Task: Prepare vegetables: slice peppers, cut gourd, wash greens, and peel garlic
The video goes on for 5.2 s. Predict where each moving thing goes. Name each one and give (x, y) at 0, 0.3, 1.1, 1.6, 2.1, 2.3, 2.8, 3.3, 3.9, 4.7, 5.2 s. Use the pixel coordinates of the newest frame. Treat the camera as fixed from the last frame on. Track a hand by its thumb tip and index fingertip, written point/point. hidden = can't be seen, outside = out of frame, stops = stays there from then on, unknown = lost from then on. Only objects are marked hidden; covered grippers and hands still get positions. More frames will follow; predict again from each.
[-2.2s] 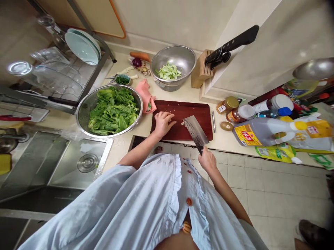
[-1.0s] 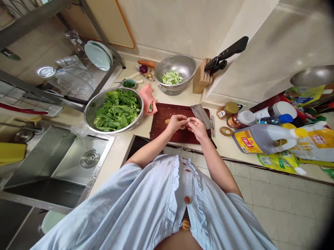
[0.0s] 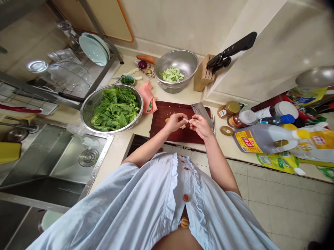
garlic clove: (187, 122) (186, 121) (181, 127) (187, 120) (187, 120) (187, 122) (187, 121) (187, 123) stops
left hand: (187, 122)/(187, 121) (185, 121)/(186, 120) (173, 119)/(169, 117) (190, 121)/(187, 121) (189, 123)/(187, 121) (188, 124)/(187, 122) (188, 124)/(186, 119) (186, 124)/(185, 121) (186, 125)/(186, 121) (189, 126)/(188, 125) (185, 127)/(188, 128)
right hand: (190, 121)/(193, 117) (188, 122)/(189, 118) (182, 126)/(182, 126) (185, 123)/(186, 121) (187, 124)/(187, 123) (187, 123)/(187, 121) (187, 122)/(187, 121) (187, 123)/(188, 121) (188, 127)/(189, 124) (189, 125)/(190, 122) (188, 125)/(187, 123)

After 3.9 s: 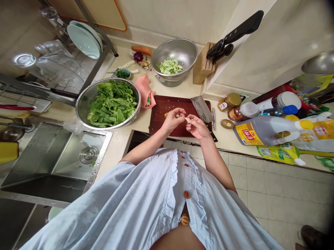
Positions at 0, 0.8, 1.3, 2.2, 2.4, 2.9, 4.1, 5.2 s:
left hand: (186, 118)/(186, 114) (189, 119)/(188, 119) (185, 122)/(188, 122) (186, 120)/(184, 117) (186, 120)/(184, 117) (186, 119)/(182, 116) (188, 118)/(183, 115) (186, 118)/(182, 118)

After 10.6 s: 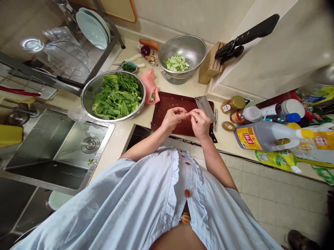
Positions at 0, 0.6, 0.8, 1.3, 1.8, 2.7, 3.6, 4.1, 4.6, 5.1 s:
garlic clove: hidden hidden hidden hidden hidden hidden (194, 120) (190, 115) stops
left hand: (191, 115)/(186, 113) (190, 115)/(183, 114) (189, 115)/(183, 114) (187, 116)/(181, 114) (186, 114)/(186, 115) (187, 115)/(186, 113) (178, 111)/(170, 112) (185, 112)/(182, 113) (191, 119)/(180, 118) (189, 116)/(178, 116)
right hand: (193, 113)/(187, 115) (191, 114)/(186, 116) (190, 114)/(185, 116) (187, 115)/(183, 118) (189, 114)/(191, 113) (187, 115)/(188, 114) (191, 115)/(194, 112) (191, 115)/(193, 111) (188, 117)/(191, 115) (190, 116)/(191, 115)

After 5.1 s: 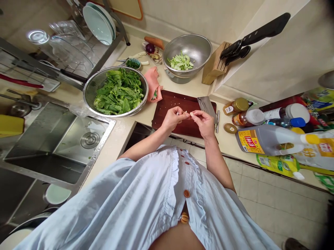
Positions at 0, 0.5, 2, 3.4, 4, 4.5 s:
left hand: (192, 115)/(180, 115) (191, 111)/(178, 113) (192, 113)/(184, 115) (188, 113)/(187, 112) (192, 112)/(187, 116) (192, 114)/(187, 116)
right hand: (192, 116)/(193, 115) (190, 112)/(190, 113) (191, 113)/(192, 112) (190, 113)/(189, 112) (192, 114)/(186, 111) (191, 114)/(186, 112)

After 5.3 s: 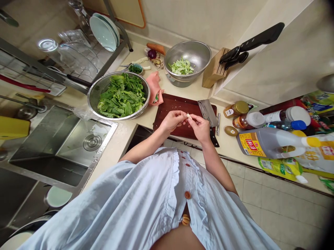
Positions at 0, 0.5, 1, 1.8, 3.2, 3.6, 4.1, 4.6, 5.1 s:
right hand: (188, 118)/(186, 115) (192, 116)/(193, 115) (189, 118)/(193, 119) (191, 118)/(192, 116) (186, 121)/(182, 122) (188, 120)/(184, 121) (186, 118)/(186, 118) (188, 119)/(188, 118) (193, 117)/(194, 117)

